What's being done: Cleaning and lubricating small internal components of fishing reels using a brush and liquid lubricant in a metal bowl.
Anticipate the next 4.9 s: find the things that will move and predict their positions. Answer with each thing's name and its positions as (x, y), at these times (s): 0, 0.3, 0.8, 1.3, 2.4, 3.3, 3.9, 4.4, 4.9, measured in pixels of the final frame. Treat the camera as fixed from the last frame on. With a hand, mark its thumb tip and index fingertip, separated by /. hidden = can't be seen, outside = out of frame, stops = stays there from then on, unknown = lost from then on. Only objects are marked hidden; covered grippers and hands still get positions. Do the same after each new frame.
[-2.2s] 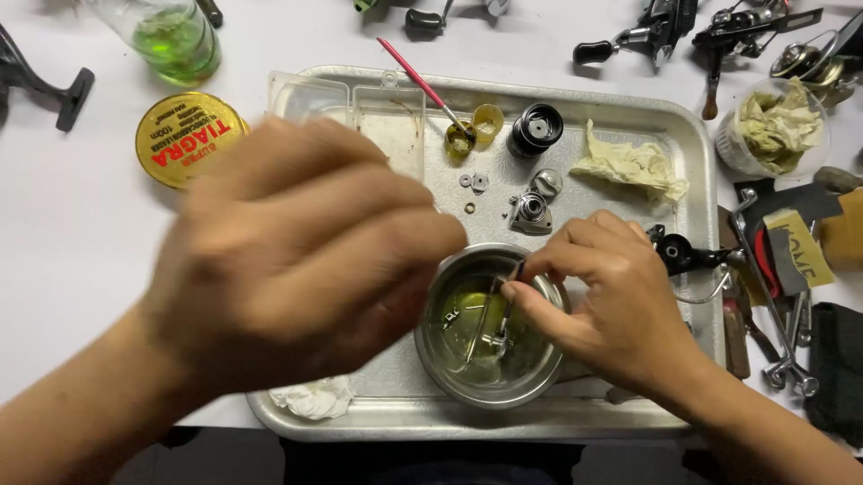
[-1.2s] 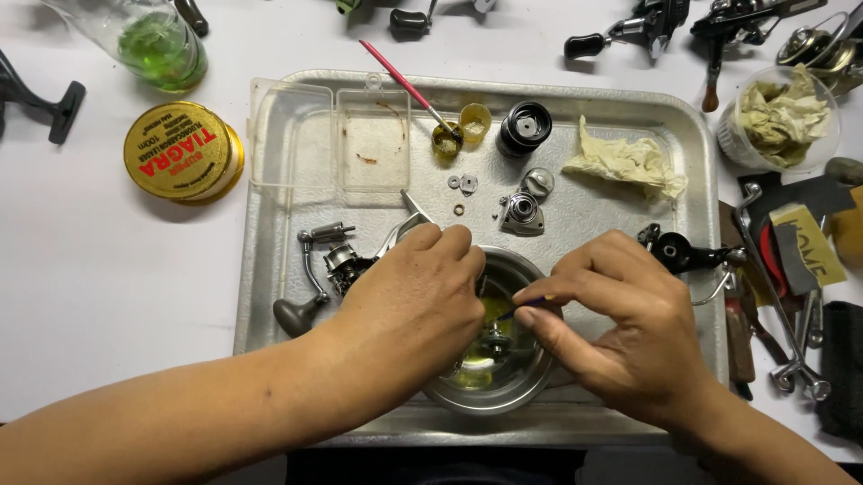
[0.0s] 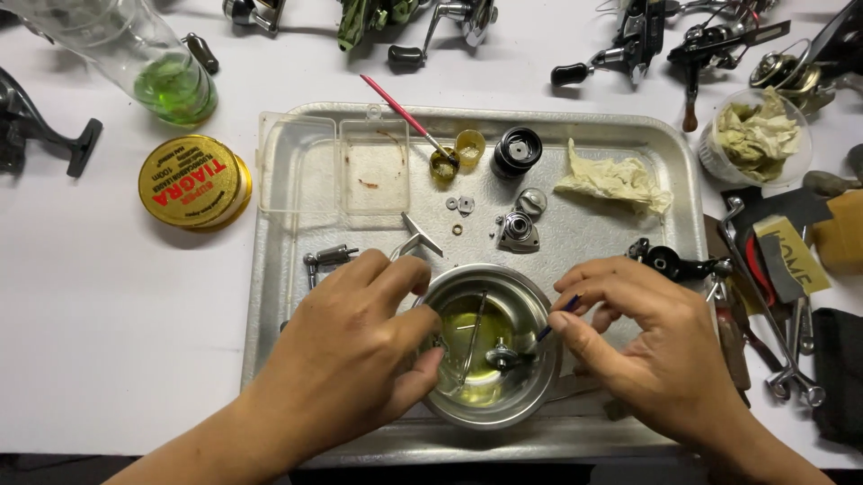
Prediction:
blue-handled brush: (554, 323) (543, 320) (525, 276) (544, 273) (540, 284) (566, 312) (561, 304) (551, 293) (550, 312)
round metal bowl: (485, 346) (481, 345) (476, 303) (486, 301) stops
small metal slider block: (436, 345) (436, 345) (449, 295) (461, 291) (393, 313) (491, 303) (486, 305) stops
left hand: (438, 351)/(411, 335) (430, 347)/(419, 330) (448, 304)/(435, 284) (463, 302)/(455, 277) (388, 316)/(391, 300) (482, 312)/(484, 288) (483, 317)/(481, 288) (474, 320)/(463, 296) (477, 319)/(472, 295)
right hand: (556, 319)/(560, 314) (544, 319)/(545, 317) (534, 258)/(536, 265) (536, 287)/(540, 270) (542, 285)/(545, 283) (571, 313)/(586, 321) (563, 298)/(583, 310) (553, 293)/(562, 299) (554, 314)/(576, 316)

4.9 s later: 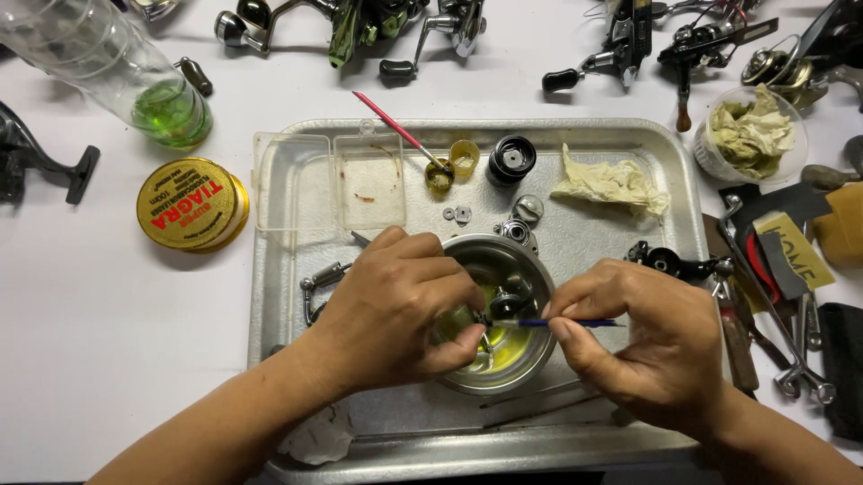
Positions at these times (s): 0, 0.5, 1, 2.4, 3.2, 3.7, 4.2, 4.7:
blue-handled brush: (550, 322) (549, 343) (550, 312) (552, 309) (558, 320) (547, 319) (551, 328) (547, 332)
right hand: (554, 323)/(576, 325) (546, 344)/(565, 348) (557, 311)/(571, 315) (558, 307)/(570, 314) (565, 316)/(578, 320) (554, 320)/(568, 321) (552, 332)/(572, 329) (539, 338)/(559, 335)

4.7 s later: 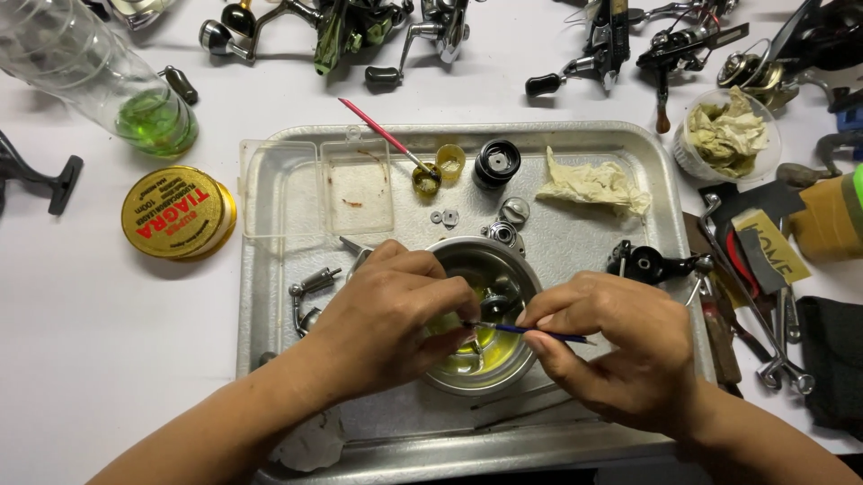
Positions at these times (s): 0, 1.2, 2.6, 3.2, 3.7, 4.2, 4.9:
blue-handled brush: (534, 331) (525, 334) (522, 342) (534, 337) (530, 335) (530, 340) (507, 323)
left hand: (469, 327)/(467, 315) (456, 329)/(471, 305) (467, 331)/(469, 306) (451, 330)/(469, 308) (451, 333)/(469, 307) stops
right hand: (527, 337)/(545, 334) (526, 342)/(537, 339) (521, 350)/(533, 347) (532, 341)/(547, 341) (526, 338)/(540, 339) (527, 345)/(538, 342) (506, 328)/(523, 329)

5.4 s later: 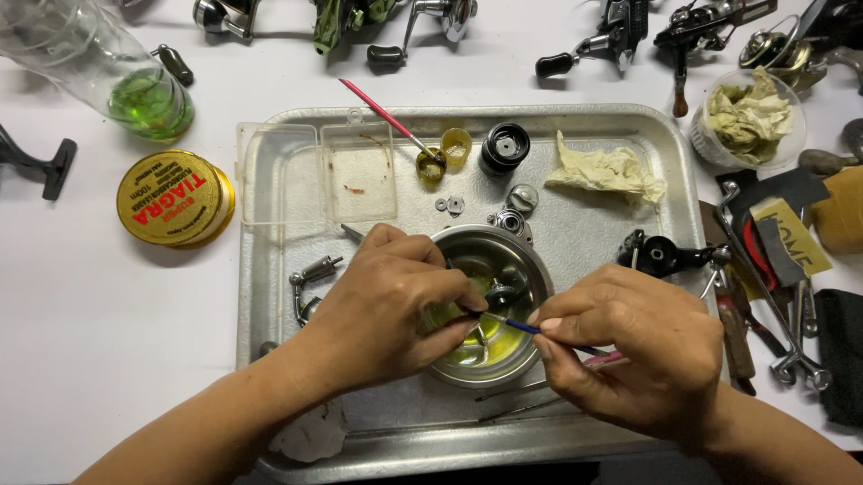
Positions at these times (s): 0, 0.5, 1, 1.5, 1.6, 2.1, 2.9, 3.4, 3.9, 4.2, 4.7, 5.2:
blue-handled brush: (539, 331) (544, 340) (527, 307) (552, 331) (552, 331) (552, 341) (552, 342) (551, 329) (522, 316) (547, 322) (545, 307) (530, 312)
left hand: (470, 329)/(473, 307) (466, 328)/(475, 301) (477, 329)/(474, 304) (485, 327)/(476, 309) (486, 329)/(476, 313) (481, 326)/(480, 302) (480, 330)/(481, 304) (468, 332)/(475, 303) (458, 326)/(476, 295) (469, 321)/(477, 298) (476, 324)/(479, 308) (467, 316)/(482, 290)
right hand: (533, 336)/(554, 334) (533, 342)/(556, 342) (525, 313)/(536, 307) (546, 330)/(560, 330) (548, 333)/(564, 331) (547, 339)/(566, 340) (543, 339)/(570, 344) (543, 328)/(569, 333) (518, 322)/(538, 322) (538, 322)/(555, 323) (541, 304)/(561, 308) (522, 312)/(539, 313)

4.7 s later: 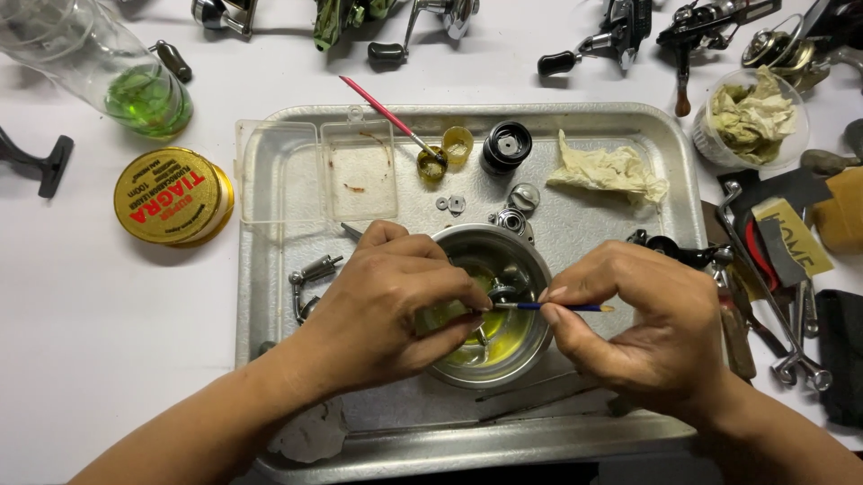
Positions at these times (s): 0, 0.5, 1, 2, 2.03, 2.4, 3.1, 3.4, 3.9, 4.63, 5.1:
blue-handled brush: (546, 307) (531, 312) (570, 316) (572, 337) (572, 337) (568, 345) (614, 347) (576, 330) (538, 359) (564, 347) (568, 323)
small metal slider block: (479, 311) (479, 302) (477, 299) (484, 315) (484, 315) (485, 318) (476, 305) (509, 269) (568, 206) (601, 187) (601, 187)
left hand: (476, 324)/(479, 308) (467, 316)/(482, 290) (465, 318)/(477, 293) (480, 327)/(478, 308) (481, 328)/(477, 307) (482, 330)/(482, 305) (483, 311)/(473, 290) (483, 280)/(476, 308) (567, 209)/(608, 174) (575, 158)/(624, 153) (453, 280)/(433, 299)
right hand: (542, 304)/(562, 308) (523, 313)/(540, 313) (561, 312)/(582, 316) (568, 335)/(589, 333) (568, 333)/(589, 333) (555, 342)/(586, 348) (606, 344)/(635, 344) (562, 326)/(592, 335) (549, 393)/(565, 390) (572, 378)/(581, 371) (562, 329)/(594, 333)

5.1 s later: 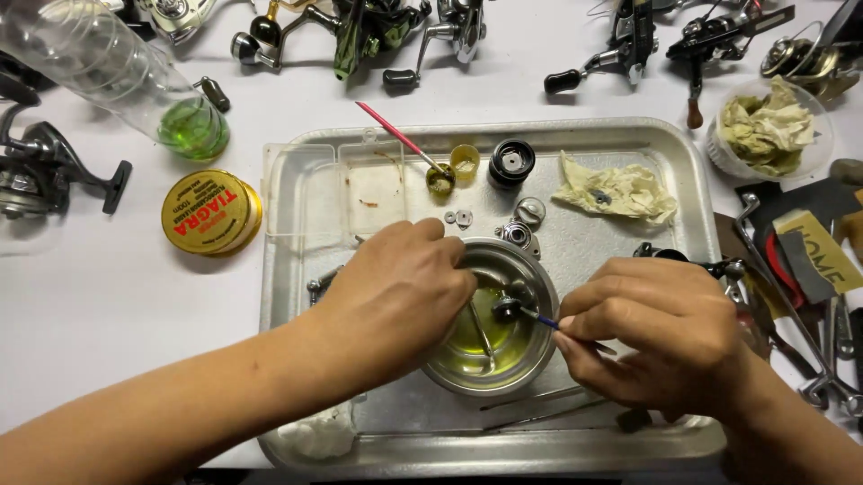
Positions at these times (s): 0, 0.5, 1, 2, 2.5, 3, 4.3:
blue-handled brush: (553, 325) (552, 328) (553, 331) (552, 333) (562, 326) (545, 320) (538, 316)
left hand: (455, 285)/(436, 302) (452, 301)/(451, 317) (450, 293)/(451, 312) (460, 295)/(458, 308) (457, 312)/(439, 321) (457, 319)/(455, 317) (460, 312)/(457, 304)
right hand: (546, 329)/(579, 335) (547, 333)/(574, 338) (540, 333)/(570, 338) (541, 336)/(571, 342) (549, 328)/(569, 330) (536, 317)/(554, 319) (529, 314)/(548, 318)

